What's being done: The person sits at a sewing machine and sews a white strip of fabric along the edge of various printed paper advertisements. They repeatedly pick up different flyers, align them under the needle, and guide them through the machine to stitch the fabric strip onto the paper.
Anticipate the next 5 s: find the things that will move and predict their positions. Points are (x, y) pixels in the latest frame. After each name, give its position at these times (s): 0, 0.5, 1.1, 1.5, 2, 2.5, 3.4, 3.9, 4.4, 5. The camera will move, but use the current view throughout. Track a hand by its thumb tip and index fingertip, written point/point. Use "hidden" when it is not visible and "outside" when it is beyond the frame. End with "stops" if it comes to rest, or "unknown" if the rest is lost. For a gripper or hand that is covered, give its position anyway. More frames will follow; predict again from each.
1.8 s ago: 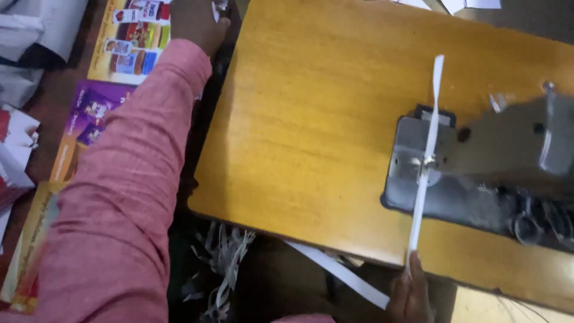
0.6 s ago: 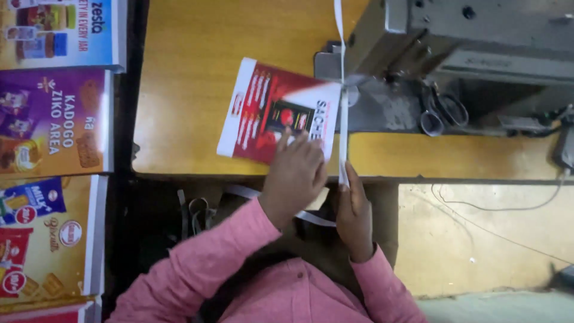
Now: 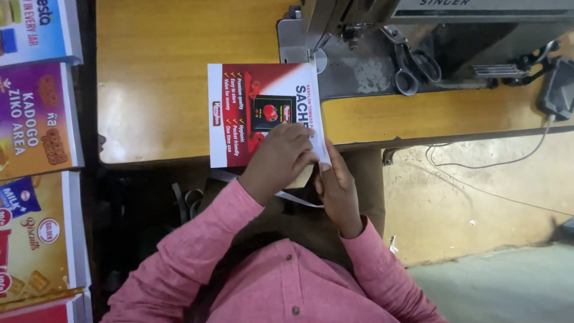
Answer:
white fabric strip: (320, 139) (319, 131) (319, 123) (318, 111) (316, 89) (314, 82) (314, 120) (317, 116) (316, 120) (318, 135)
red tomato paste sachet flyer: (262, 115) (263, 111) (262, 93) (260, 67) (257, 39) (255, 21) (254, 26) stops
blue and yellow Zesta jars flyer: (22, 22) (22, 22) (22, 22) (22, 22) (22, 22) (22, 22) (22, 22) (19, 29) (14, 31) (258, 116)
left hand: (316, 155)/(308, 151) (321, 134)/(322, 113) (324, 130)/(320, 112) (316, 123)/(320, 116) (313, 96)/(313, 90) (307, 72)/(306, 69) (245, 115)/(247, 99) (75, 59)/(58, 44) (26, 35)/(35, 45) (308, 162)/(303, 156)
right hand: (325, 165)/(323, 139) (321, 177)/(320, 147) (321, 167)/(318, 138) (324, 149)/(319, 124) (321, 116)/(316, 98) (319, 92)/(314, 75) (321, 174)/(318, 148) (321, 176)/(323, 151) (320, 176)/(322, 151) (327, 172)/(324, 147)

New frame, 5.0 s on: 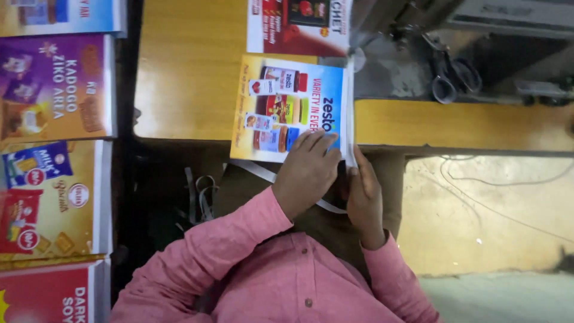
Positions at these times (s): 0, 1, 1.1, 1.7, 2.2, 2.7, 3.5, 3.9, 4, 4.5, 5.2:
white fabric strip: (351, 135) (354, 140) (354, 136) (355, 123) (354, 108) (353, 77) (348, 125) (346, 127) (345, 124) (349, 134) (354, 140)
blue and yellow Zesta jars flyer: (291, 109) (292, 113) (291, 113) (293, 94) (297, 57) (296, 29) (298, 22) stops
purple and orange Kadogo flyer: (52, 88) (52, 88) (52, 88) (52, 88) (52, 88) (52, 88) (52, 88) (65, 90) (64, 88) (221, 97) (289, 116)
left hand: (338, 160)/(334, 153) (347, 139)/(353, 117) (348, 135)/(358, 112) (361, 129)/(352, 107) (345, 114)/(355, 109) (342, 79)/(346, 79) (284, 124)/(287, 104) (122, 118)/(99, 111) (107, 117)/(103, 114) (255, 116)/(251, 109) (346, 127)/(344, 107)
right hand: (356, 172)/(355, 146) (351, 176)/(354, 145) (351, 177)/(353, 147) (353, 166)/(353, 137) (353, 139)/(351, 115) (353, 103)/(352, 85) (349, 178)/(351, 153) (344, 179)/(347, 154) (344, 179)/(347, 154) (351, 178)/(352, 152) (359, 175)/(356, 153)

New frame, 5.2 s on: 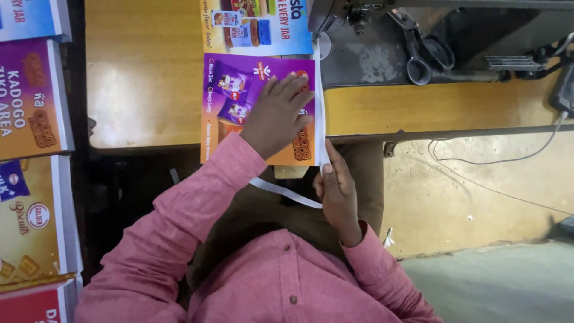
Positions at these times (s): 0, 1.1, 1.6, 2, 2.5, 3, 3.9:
white fabric strip: (322, 130) (323, 125) (320, 117) (318, 113) (317, 82) (316, 62) (320, 129)
purple and orange Kadogo flyer: (260, 109) (263, 107) (259, 85) (256, 61) (255, 29) (253, 15) (248, 17)
left hand: (314, 117)/(311, 97) (327, 111)/(318, 87) (322, 120)/(321, 101) (318, 123)/(315, 108) (311, 87)/(307, 79) (312, 80)/(316, 73) (326, 120)/(318, 99)
right hand: (330, 167)/(327, 143) (323, 163)/(321, 134) (322, 163)/(318, 133) (318, 149)/(314, 123) (323, 113)/(317, 92) (321, 99)/(318, 81) (321, 172)/(319, 141)

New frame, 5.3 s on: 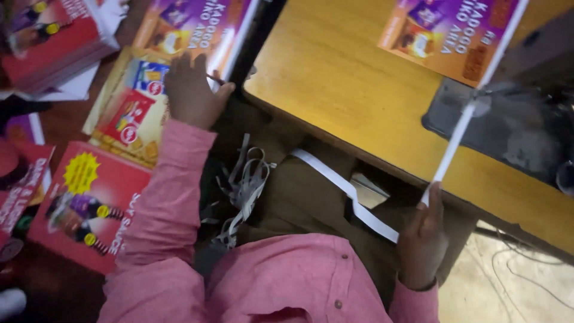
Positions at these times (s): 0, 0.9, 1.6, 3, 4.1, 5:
white fabric strip: (446, 161) (446, 169) (445, 179) (443, 178) (442, 171) (453, 153)
golden biscuits flyer: (143, 109) (320, 92) (384, 124) (402, 121) (401, 117) (421, 82)
left hand: (233, 88)/(209, 62) (360, 108)/(360, 107) (418, 159)/(416, 159) (447, 145)/(459, 124) (440, 142)/(469, 133) (437, 161)/(448, 153)
right hand: (424, 207)/(437, 186) (424, 210)/(437, 187) (434, 211)/(445, 188) (434, 209)/(446, 188) (423, 212)/(439, 188) (438, 189)/(446, 163)

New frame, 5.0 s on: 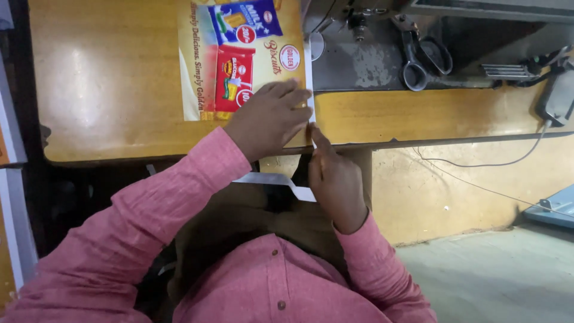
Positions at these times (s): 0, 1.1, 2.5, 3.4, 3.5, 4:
white fabric strip: (312, 115) (310, 74) (313, 154) (293, 197) (301, 221) (310, 182)
golden biscuits flyer: (244, 58) (239, 12) (236, 30) stops
left hand: (305, 127)/(310, 114) (298, 62)/(300, 59) (314, 126)/(315, 108) (280, 288)/(283, 289) (250, 295)/(246, 286) outside
right hand: (315, 157)/(310, 128) (316, 85)/(309, 64) (317, 193)/(313, 172) (293, 172)/(280, 150) (298, 182)/(298, 171) (309, 199)/(312, 161)

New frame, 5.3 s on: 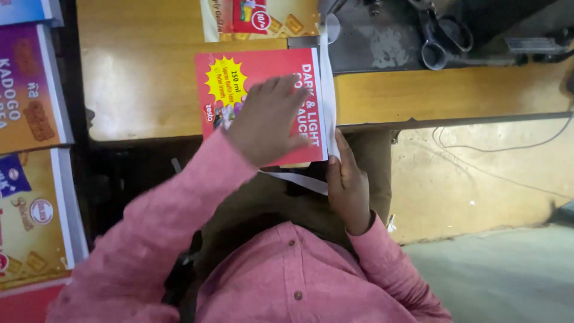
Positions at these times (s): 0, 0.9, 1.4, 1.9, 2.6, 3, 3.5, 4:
white fabric strip: (330, 121) (331, 127) (328, 120) (327, 125) (327, 105) (327, 109) (326, 105) (325, 78)
red soy sauce flyer: (260, 108) (266, 101) (266, 105) (265, 104) (261, 83) (260, 76) (260, 67) (260, 36)
left hand: (313, 144)/(307, 94) (318, 118)/(315, 92) (321, 103)/(331, 71) (332, 116)/(326, 87) (329, 89)/(325, 61) (328, 87)/(324, 73) (329, 111)/(324, 88) (316, 87)/(321, 85)
right hand: (333, 160)/(336, 132) (340, 158)/(337, 134) (334, 164)/(333, 138) (330, 163)/(328, 137) (327, 140)/(331, 115) (329, 149)/(330, 123) (330, 148)/(326, 122) (332, 108)/(326, 87)

